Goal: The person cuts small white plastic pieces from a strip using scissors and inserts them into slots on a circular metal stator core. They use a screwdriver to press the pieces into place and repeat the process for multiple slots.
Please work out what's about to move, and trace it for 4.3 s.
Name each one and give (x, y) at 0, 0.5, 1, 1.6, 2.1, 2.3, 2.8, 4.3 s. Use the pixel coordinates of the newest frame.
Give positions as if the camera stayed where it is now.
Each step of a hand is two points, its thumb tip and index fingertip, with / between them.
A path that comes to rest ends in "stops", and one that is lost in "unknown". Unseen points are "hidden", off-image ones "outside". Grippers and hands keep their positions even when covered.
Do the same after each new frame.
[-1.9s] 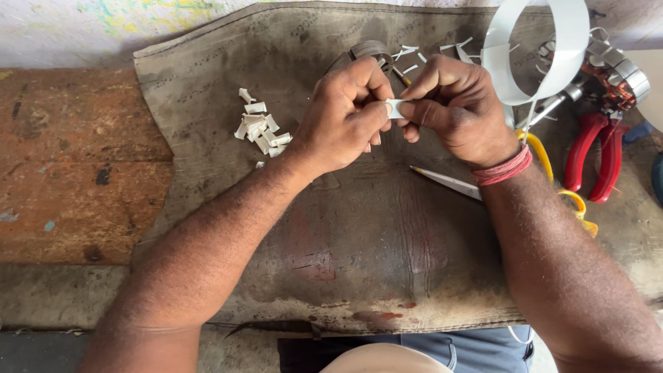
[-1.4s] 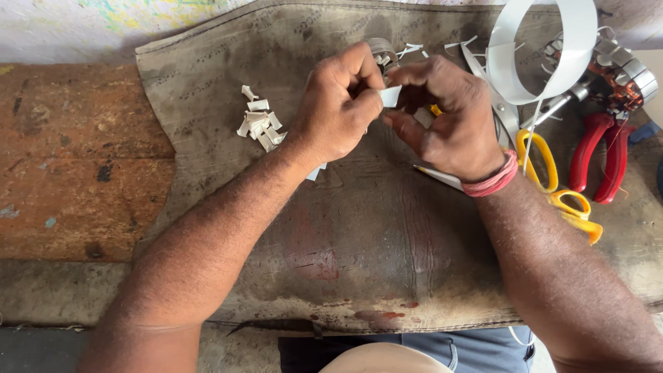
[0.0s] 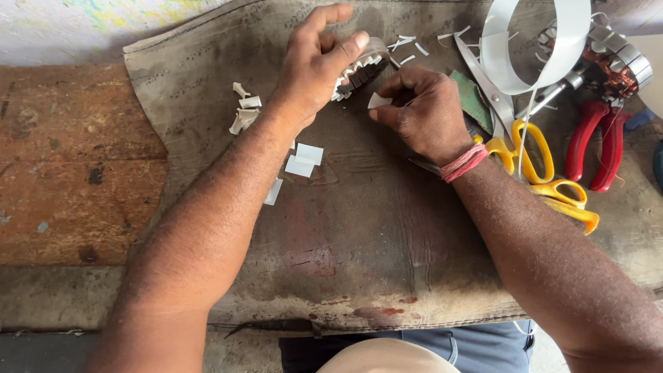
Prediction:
small white plastic piece: (379, 100) (380, 99) (372, 97) (370, 96) (366, 97) (368, 98) (375, 100) hidden
left hand: (361, 44)/(351, 15) (336, 36)/(340, 41) (343, 48)/(351, 47) (345, 45)/(352, 47) (349, 47)/(355, 51) (351, 48)/(357, 51) (354, 46)/(361, 51) (362, 50)/(369, 51)
right hand: (374, 114)/(383, 97) (378, 108)/(386, 100) (372, 104)/(380, 97) (372, 97)/(379, 95) (368, 102)/(371, 98) (367, 107)/(372, 95) (373, 107)/(379, 91) (373, 102)/(405, 75)

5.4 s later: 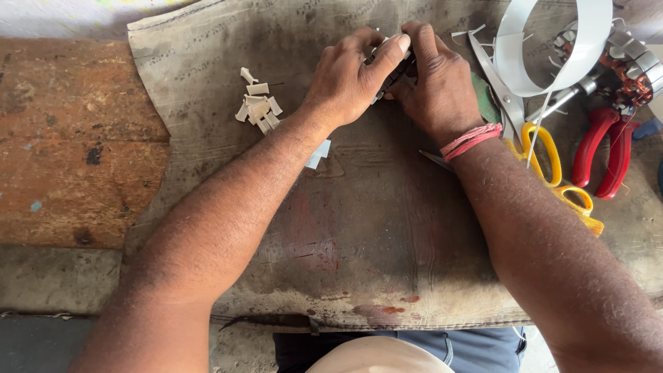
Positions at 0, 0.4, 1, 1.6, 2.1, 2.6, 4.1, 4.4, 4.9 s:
circular slotted metal stator core: (392, 68) (392, 69) (388, 69) (383, 70) (361, 66) (360, 71) (340, 55) (342, 53) (350, 56)
yellow screwdriver with black band: (472, 124) (472, 124) (472, 124) (472, 124) (453, 84) (494, 60) (474, 79) (459, 93) (422, 106)
left hand: (398, 44)/(384, 48) (399, 42)/(384, 65) (394, 44)/(393, 56) (394, 44)/(384, 31) (344, 14)/(349, 35) (352, 23)/(360, 33) (305, 6)/(321, 23) (304, 4)/(323, 18) (313, 7)/(334, 16)
right hand: (388, 90)/(406, 27) (392, 90)/(405, 25) (394, 93)/(406, 17) (436, 82)/(452, 57) (463, 83)/(441, 56) (499, 67)/(492, 19) (430, 85)/(437, 67) (413, 94)/(421, 82) (397, 109)/(392, 90)

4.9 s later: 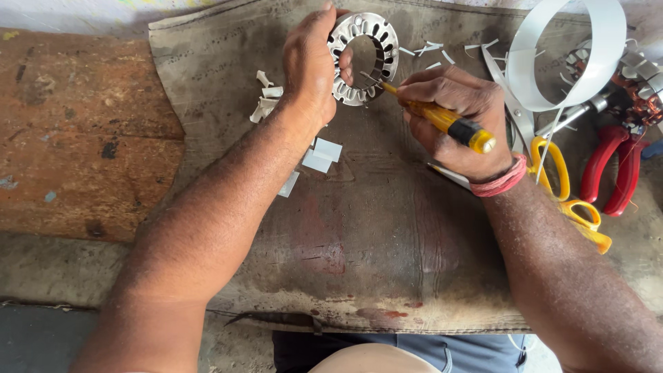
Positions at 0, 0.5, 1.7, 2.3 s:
circular slotted metal stator core: (363, 59) (367, 56) (372, 67) (376, 79)
yellow screwdriver with black band: (435, 114) (430, 121) (519, 80) (517, 73)
left hand: (327, 9)/(349, 18) (331, 7)/(354, 20) (377, 43)/outside (415, 49)/(366, 14)
right hand: (409, 115)/(405, 96) (401, 118)/(403, 104) (470, 78)/(477, 74) (467, 72)/(472, 72)

